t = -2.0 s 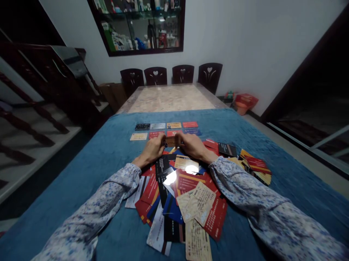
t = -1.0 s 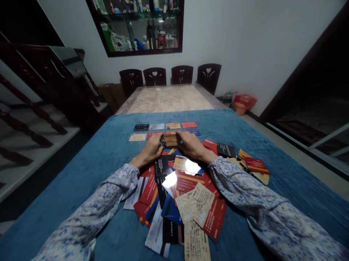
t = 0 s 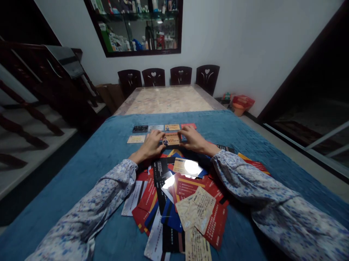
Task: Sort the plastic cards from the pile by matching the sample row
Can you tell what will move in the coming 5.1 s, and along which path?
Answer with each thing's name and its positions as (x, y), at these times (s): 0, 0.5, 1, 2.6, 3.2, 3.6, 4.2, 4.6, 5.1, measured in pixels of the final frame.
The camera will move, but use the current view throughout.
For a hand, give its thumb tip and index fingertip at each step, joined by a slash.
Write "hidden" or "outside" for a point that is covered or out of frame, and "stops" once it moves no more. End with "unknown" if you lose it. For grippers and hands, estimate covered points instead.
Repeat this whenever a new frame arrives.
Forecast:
orange-gold card with portrait: (171, 138) (171, 131) (171, 129) stops
left hand: (164, 145)/(167, 137) (164, 139)/(167, 133) (165, 134)/(167, 129) (167, 131)/(168, 128) (167, 131)/(170, 128) (167, 131)/(171, 129) (168, 133)/(172, 130) (167, 136)/(171, 133) (169, 146)/(174, 143)
right hand: (179, 144)/(176, 136) (180, 138)/(178, 133) (178, 135)/(177, 129) unknown

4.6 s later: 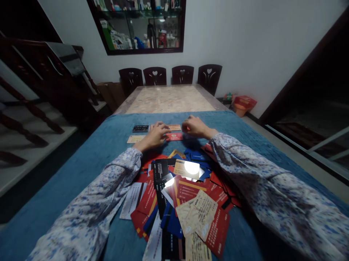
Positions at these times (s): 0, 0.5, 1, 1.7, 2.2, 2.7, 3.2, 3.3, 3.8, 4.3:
yellow-gold card with portrait: (187, 169) (187, 169) (187, 169) (184, 167) (182, 163) (182, 161) (182, 158) (183, 157) (182, 153) (180, 149)
left hand: (167, 137)/(172, 134) (170, 147)/(174, 144) (176, 156)/(179, 154) (181, 166)/(182, 161) (177, 160)/(179, 157) (179, 164)/(179, 161) (179, 161)/(180, 159) (178, 159)/(181, 158) (174, 153)/(180, 153) (175, 152)/(177, 153)
right hand: (186, 130)/(184, 132) (188, 139)/(188, 141) (189, 152)/(189, 153) (186, 169)/(183, 161) (185, 170)/(183, 161) (190, 166)/(183, 159) (186, 162)/(184, 158) (186, 161)/(184, 158) (189, 154)/(184, 154) (187, 149)/(185, 149)

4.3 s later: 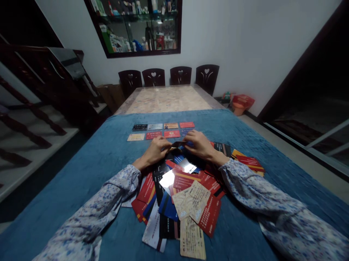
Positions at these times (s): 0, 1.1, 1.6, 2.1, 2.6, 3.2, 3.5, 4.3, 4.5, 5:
yellow-gold card with portrait: (177, 144) (171, 142) stops
left hand: (172, 148)/(174, 149) (167, 142)/(172, 140) (161, 146)/(164, 145) (161, 145)/(166, 140) (160, 146)/(166, 139) (160, 145)/(166, 138) (162, 145)/(165, 135) (162, 146)/(165, 134) (162, 147)/(166, 135) (163, 148)/(166, 138)
right hand: (184, 144)/(182, 145) (174, 140)/(174, 139) (178, 141)/(175, 141) (179, 142)/(175, 138) (178, 144)/(174, 137) (178, 145)/(174, 136) (179, 143)/(175, 134) (179, 143)/(176, 133) (179, 145)/(176, 134) (177, 147)/(176, 138)

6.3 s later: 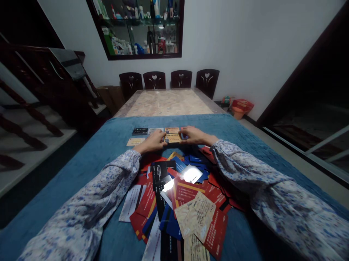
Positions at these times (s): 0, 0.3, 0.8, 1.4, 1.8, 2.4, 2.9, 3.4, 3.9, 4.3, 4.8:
yellow-gold card with portrait: (172, 138) (172, 132) stops
left hand: (165, 144)/(166, 140) (165, 140)/(167, 134) (166, 136)/(167, 131) (167, 134)/(167, 133) (167, 135)/(166, 133) (167, 134)/(169, 131) (166, 134)/(168, 132) (165, 135)/(169, 131) (163, 146)/(164, 144) (159, 156)/(159, 155) (157, 165)/(153, 166)
right hand: (180, 143)/(180, 139) (180, 139)/(179, 134) (179, 135)/(179, 131) (178, 134)/(179, 131) (178, 134)/(177, 130) (178, 135)/(177, 132) (178, 135)/(177, 132) (178, 132)/(177, 125) (174, 137)/(172, 131) (172, 145)/(169, 141) (163, 161)/(162, 158)

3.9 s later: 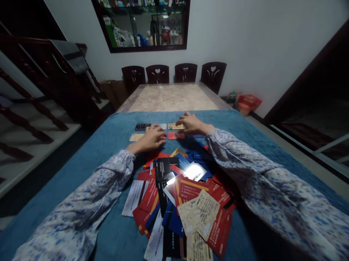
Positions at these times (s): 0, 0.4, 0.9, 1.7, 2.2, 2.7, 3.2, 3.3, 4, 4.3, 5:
black card with white text: (162, 172) (162, 172) (162, 172) (163, 170) (159, 166) (157, 167) (157, 166) (158, 164) (163, 158) (164, 154) (164, 148)
left hand: (165, 142)/(166, 140) (162, 152)/(162, 151) (160, 161)/(156, 162) (159, 160)/(155, 161) (158, 154)/(157, 157) (160, 152)/(159, 155) (159, 152)/(161, 155) (159, 151)/(161, 153) (166, 159)/(162, 157) (162, 154)/(163, 155) (155, 147)/(161, 146)
right hand: (178, 133)/(176, 127) (175, 142)/(172, 137) (166, 157)/(164, 154) (166, 160)/(165, 158) (171, 158)/(161, 156) (170, 161)/(161, 158) (165, 159)/(165, 161) (166, 158)/(165, 160) (172, 152)/(170, 150) (174, 150)/(172, 150) (175, 144)/(172, 144)

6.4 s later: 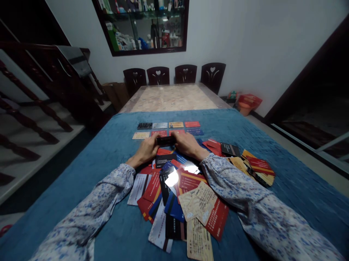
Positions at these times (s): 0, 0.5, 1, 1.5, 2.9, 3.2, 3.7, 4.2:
black card with white text: (166, 141) (166, 139) (166, 138) (165, 137) (165, 143) (164, 143) (156, 136) (146, 130)
left hand: (157, 146)/(161, 139) (156, 145)/(160, 136) (156, 145)/(159, 134) (156, 145)/(159, 134) (158, 148)/(161, 139) (157, 149)/(160, 140) (148, 142)/(150, 135) (140, 136)/(142, 130)
right hand: (177, 142)/(171, 136) (177, 142)/(170, 133) (177, 139)/(172, 133) (176, 140)/(172, 133) (174, 148)/(173, 139) (173, 148)/(172, 139) (163, 141)/(163, 134) (153, 136)/(153, 129)

